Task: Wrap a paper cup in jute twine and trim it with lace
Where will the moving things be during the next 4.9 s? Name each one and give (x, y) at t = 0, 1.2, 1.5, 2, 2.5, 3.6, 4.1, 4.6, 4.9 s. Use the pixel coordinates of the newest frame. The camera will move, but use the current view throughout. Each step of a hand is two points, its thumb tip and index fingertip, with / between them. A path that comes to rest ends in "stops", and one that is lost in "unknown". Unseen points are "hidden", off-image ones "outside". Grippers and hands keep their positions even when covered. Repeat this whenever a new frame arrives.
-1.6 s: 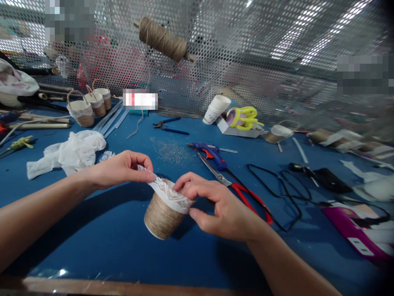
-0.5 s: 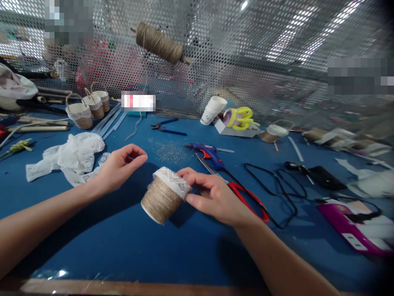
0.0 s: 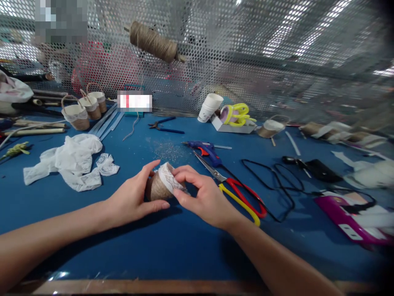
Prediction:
twine-wrapped paper cup: (159, 185) (157, 184) (157, 185) (157, 188) (160, 190) (156, 181) (159, 189) (160, 191) (160, 197)
white lace strip: (169, 178) (166, 180) (167, 181) (170, 185) (172, 188) (170, 178) (172, 188) (175, 187) (179, 188)
left hand: (166, 203)/(158, 163) (158, 200)/(159, 162) (158, 200)/(159, 162) (159, 204)/(161, 164) (158, 202)/(165, 168) (161, 195)/(155, 161) (158, 204)/(160, 165) (159, 205)/(163, 172) (162, 212)/(162, 183)
right hand: (176, 190)/(174, 189) (171, 189)/(172, 178) (177, 195)/(170, 188) (180, 185)/(168, 180) (186, 174)/(171, 177) (173, 186)/(179, 192) (178, 170)/(175, 170) (177, 169)/(178, 170) (186, 162)/(187, 164)

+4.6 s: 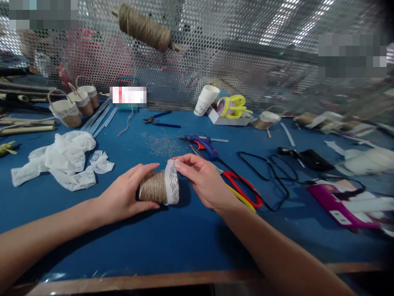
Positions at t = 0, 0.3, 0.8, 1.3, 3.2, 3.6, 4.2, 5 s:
twine-wrapped paper cup: (156, 187) (157, 193) (161, 205) (159, 201) (150, 185) (159, 176) (156, 176) (149, 165)
white lace strip: (172, 183) (176, 183) (179, 195) (177, 193) (159, 177) (167, 197) (165, 215) (159, 194)
blue hot glue gun: (203, 144) (203, 144) (203, 144) (203, 144) (203, 144) (203, 144) (203, 144) (217, 138)
left hand: (156, 201)/(160, 168) (159, 207)/(159, 179) (161, 224)/(165, 189) (159, 218)/(163, 182) (149, 173)/(146, 175) (159, 215)/(160, 217) (157, 190)/(154, 161) (148, 164)/(146, 157)
right hand: (174, 164)/(174, 165) (182, 156)/(184, 158) (176, 159)/(177, 161) (176, 161)/(177, 165) (162, 188)/(167, 193) unknown

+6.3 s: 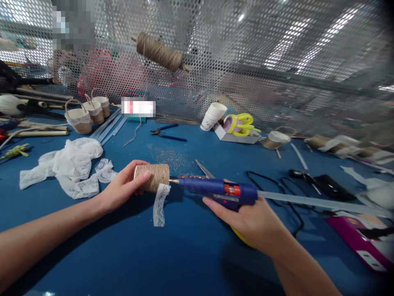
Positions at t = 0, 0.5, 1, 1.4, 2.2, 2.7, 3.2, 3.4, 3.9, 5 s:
twine-wrapped paper cup: (153, 177) (153, 178) (153, 179) (154, 180) (154, 183) (156, 185) (155, 183) (154, 182) (153, 181) (156, 185)
blue hot glue gun: (221, 192) (219, 191) (219, 189) (219, 186) (218, 186) (221, 179) (220, 183) (220, 186) (217, 189) (224, 180)
left hand: (151, 171)/(150, 170) (152, 172)/(151, 170) (152, 172)/(152, 171) (153, 175)/(152, 171) (154, 178)/(153, 172) (155, 185)/(154, 173) (153, 181)/(153, 171) (153, 179)/(152, 171) (152, 176)/(152, 171) (153, 185)/(154, 171)
right hand: (213, 197)/(202, 200) (209, 199)/(200, 200) (203, 199)/(208, 207) (203, 196)/(214, 209) (202, 198)/(215, 210) (204, 190)/(223, 208) (204, 196)/(218, 208) (204, 200)/(220, 213) (203, 201)/(203, 200) (206, 191)/(229, 211)

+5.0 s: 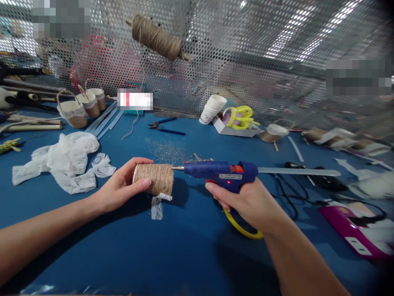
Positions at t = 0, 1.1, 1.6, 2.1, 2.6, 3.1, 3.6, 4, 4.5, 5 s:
blue hot glue gun: (223, 173) (226, 173) (225, 172) (221, 177) (219, 181) (217, 180) (221, 175) (221, 173) (225, 173) (226, 175)
left hand: (151, 179)/(152, 165) (151, 179)/(152, 165) (151, 181)/(152, 166) (151, 176)/(151, 166) (149, 171)/(150, 166) (148, 171)/(150, 165) (149, 183)/(151, 165) (150, 188)/(152, 165) (149, 191)/(151, 165) (148, 191)/(150, 166)
right hand: (205, 184)/(227, 203) (207, 185)/(230, 206) (205, 184)/(216, 197) (201, 191)/(211, 198) (199, 195)/(210, 203) (199, 193)/(212, 205) (202, 188)/(212, 199) (204, 184)/(210, 194) (205, 185)/(217, 196) (205, 189)/(225, 203)

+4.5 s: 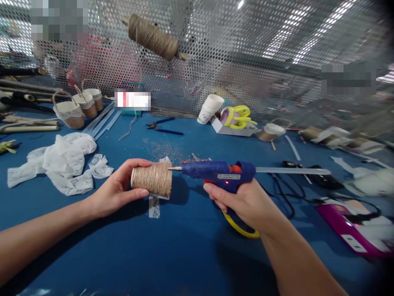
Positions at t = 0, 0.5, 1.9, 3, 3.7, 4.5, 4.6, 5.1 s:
twine-wrapped paper cup: (152, 179) (152, 178) (153, 181) (152, 179) (153, 179) (150, 171) stops
white lace strip: (155, 206) (154, 206) (154, 207) (154, 207) (155, 206) (155, 201) stops
blue hot glue gun: (222, 173) (222, 175) (220, 172) (223, 173) (219, 172) (216, 178) stops
left hand: (147, 192)/(148, 166) (145, 192)/(147, 166) (146, 194)/(149, 168) (146, 192)/(149, 167) (146, 193)/(149, 167) (146, 180)/(144, 161) (146, 178)/(144, 161) (144, 173)/(144, 162)
right hand: (203, 185)/(215, 196) (202, 189)/(222, 203) (203, 184)/(209, 195) (204, 184)/(223, 203) (203, 184)/(208, 193) (198, 192)/(207, 203) stops

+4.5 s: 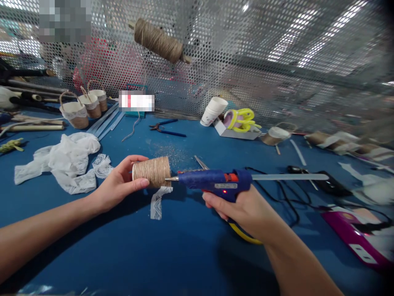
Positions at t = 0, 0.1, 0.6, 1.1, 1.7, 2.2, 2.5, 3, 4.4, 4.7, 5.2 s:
twine-wrapped paper cup: (152, 173) (152, 173) (151, 171) (154, 177) (155, 180) (155, 179) (147, 163) (148, 166) (164, 189) (156, 205) (153, 216)
white lace strip: (157, 202) (157, 202) (157, 200) (157, 204) (157, 207) (156, 207) (158, 194) (158, 191) (161, 190) (160, 197) (160, 205)
blue hot glue gun: (219, 181) (218, 182) (217, 182) (219, 178) (221, 174) (223, 169) (231, 151) (212, 155) (212, 163) stops
left hand: (149, 181)/(147, 162) (148, 179)/(147, 162) (147, 174)/(147, 163) (149, 186)/(149, 166) (149, 195)/(151, 168) (149, 195)/(149, 166) (144, 174)/(139, 156) (142, 172)/(140, 157) (152, 193)/(150, 197) (148, 186)/(142, 193) (152, 186)/(146, 191)
right hand: (200, 195)/(209, 206) (200, 195)/(210, 206) (199, 195)/(210, 206) (202, 190)/(210, 202) (204, 185)/(210, 198) (208, 178)/(209, 191) (221, 155)/(222, 166) (211, 158)/(212, 160) (178, 200)/(178, 204) (174, 215)/(173, 219) (174, 225)/(178, 233)

